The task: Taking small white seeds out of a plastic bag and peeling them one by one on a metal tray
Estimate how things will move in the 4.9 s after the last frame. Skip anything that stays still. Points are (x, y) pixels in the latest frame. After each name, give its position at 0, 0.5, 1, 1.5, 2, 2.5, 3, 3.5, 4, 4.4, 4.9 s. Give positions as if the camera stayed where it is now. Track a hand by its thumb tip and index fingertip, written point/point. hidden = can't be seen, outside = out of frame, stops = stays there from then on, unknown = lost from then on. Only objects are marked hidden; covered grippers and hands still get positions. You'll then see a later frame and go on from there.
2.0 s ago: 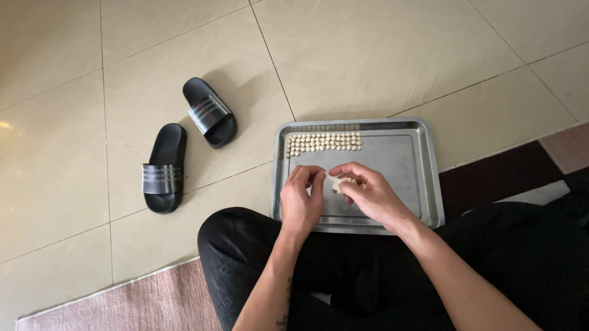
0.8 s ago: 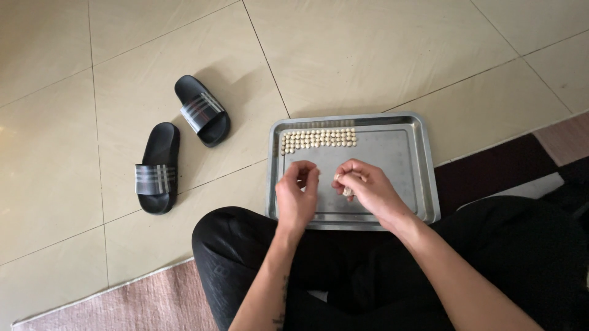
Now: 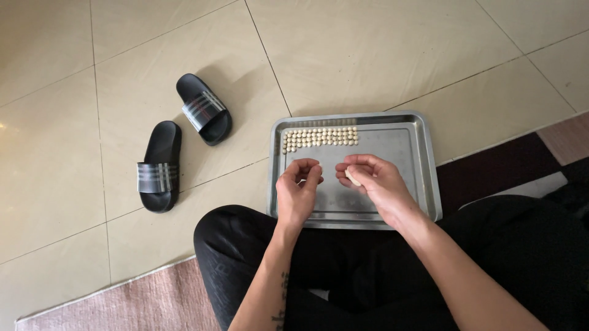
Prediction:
lump of white dough: (352, 177) (350, 181) (348, 186) (352, 187) stops
small white seed-like ball: (319, 165) (321, 166) (336, 175) stops
left hand: (317, 169)/(318, 166) (320, 170)/(320, 165) (333, 178)/(342, 169) (337, 178)/(340, 172) (340, 178)/(341, 167) (336, 177)/(335, 173) (339, 177)/(339, 173) (339, 178)/(339, 171) (340, 175)/(337, 172) (335, 173)/(337, 171) (334, 173)/(338, 171)
right hand: (349, 170)/(346, 162) (378, 144)/(366, 172) (340, 178)/(341, 173) (344, 177)/(340, 175) (347, 174)/(341, 169) (341, 175)/(339, 169) (343, 170)/(341, 167) (340, 174)/(340, 169) (341, 170)/(339, 168) (343, 166)/(338, 170) (340, 172)/(339, 170)

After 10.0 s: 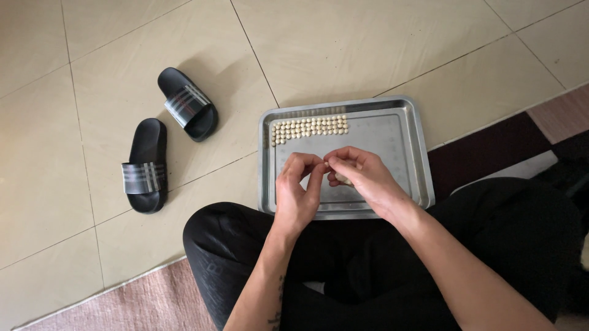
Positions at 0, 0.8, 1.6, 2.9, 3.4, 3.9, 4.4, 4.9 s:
lump of white dough: (342, 177) (343, 176) (346, 177) (344, 172) (348, 165) (335, 173) (328, 169) (333, 171)
small white seed-like ball: (326, 164) (329, 163) (305, 151) (286, 147) stops
left hand: (323, 166)/(323, 165) (330, 170)/(328, 155) (305, 154)/(307, 152) (283, 153)/(284, 151) (281, 148)/(282, 142) (332, 181)/(326, 161) (321, 172)/(322, 165) (321, 173)/(320, 171)
right hand: (329, 161)/(325, 160) (333, 158)/(326, 149) (340, 158)/(335, 156) (337, 150)/(329, 153) (353, 155)/(341, 147) (340, 180)/(343, 135) (327, 173)/(325, 161) (329, 175)/(328, 173)

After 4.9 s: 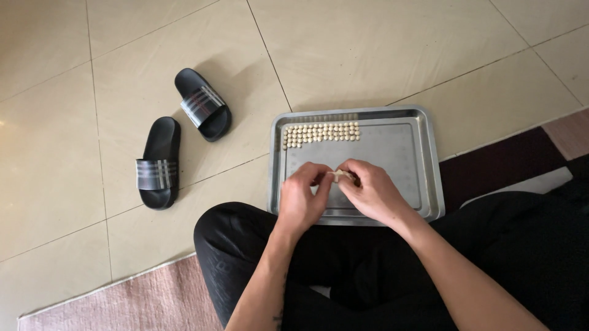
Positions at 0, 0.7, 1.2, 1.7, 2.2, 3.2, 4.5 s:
lump of white dough: (342, 175) (363, 174) (360, 179) (356, 183) stops
small white seed-like ball: (330, 173) (321, 164) (337, 170) stops
left hand: (332, 176)/(331, 173) (316, 167)/(319, 159) (337, 177)/(338, 170) (336, 175)/(335, 163) (332, 172)/(335, 167) stops

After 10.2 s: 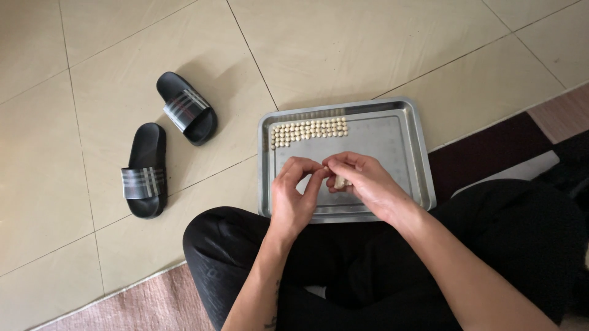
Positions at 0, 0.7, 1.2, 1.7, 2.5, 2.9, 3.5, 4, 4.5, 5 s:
lump of white dough: (341, 182) (341, 183) (341, 182) (340, 183) (340, 183) (340, 183) (340, 186) (342, 187) (350, 166) (341, 162)
small white seed-like ball: (323, 167) (324, 167) (326, 166) (324, 166) (328, 170) (329, 169) (328, 170) (328, 169) (283, 144) (290, 151)
left hand: (324, 170)/(322, 170) (325, 170)/(323, 167) (325, 171)/(323, 168) (324, 171)/(323, 168) (331, 177)/(330, 167) (331, 176)/(330, 163) (331, 174)/(329, 166) (326, 174)/(328, 167) (289, 148)/(288, 144) (288, 155)/(288, 153)
right hand: (330, 163)/(325, 165) (328, 169)/(326, 164) (329, 167)/(327, 164) (328, 169)/(326, 164) (331, 164)/(325, 154) (332, 163)/(325, 150) (332, 166)/(326, 151) (332, 169)/(327, 153) (349, 173)/(339, 155) (339, 166)/(335, 155)

